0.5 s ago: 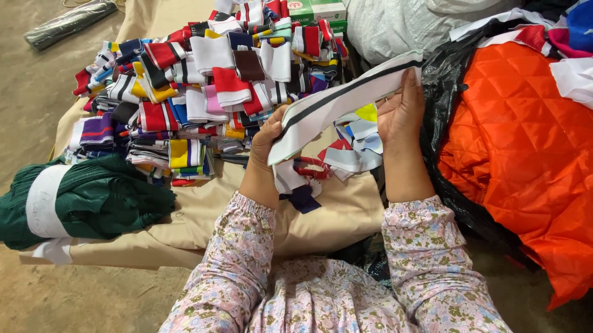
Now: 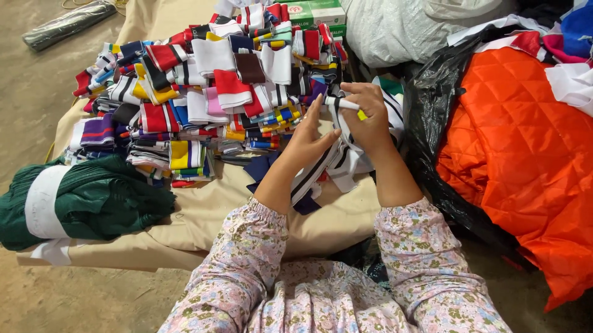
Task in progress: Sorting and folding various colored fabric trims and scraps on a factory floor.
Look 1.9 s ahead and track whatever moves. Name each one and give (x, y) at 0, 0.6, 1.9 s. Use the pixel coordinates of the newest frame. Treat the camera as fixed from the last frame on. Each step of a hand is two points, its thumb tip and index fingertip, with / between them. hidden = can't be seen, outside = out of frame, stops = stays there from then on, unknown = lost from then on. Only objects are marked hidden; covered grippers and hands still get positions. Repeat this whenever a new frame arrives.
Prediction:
left hand: (342, 130)/(321, 93) (335, 125)/(339, 134) (317, 107)/(321, 99)
right hand: (342, 104)/(339, 104) (352, 90)/(346, 91) (322, 128)/(326, 123)

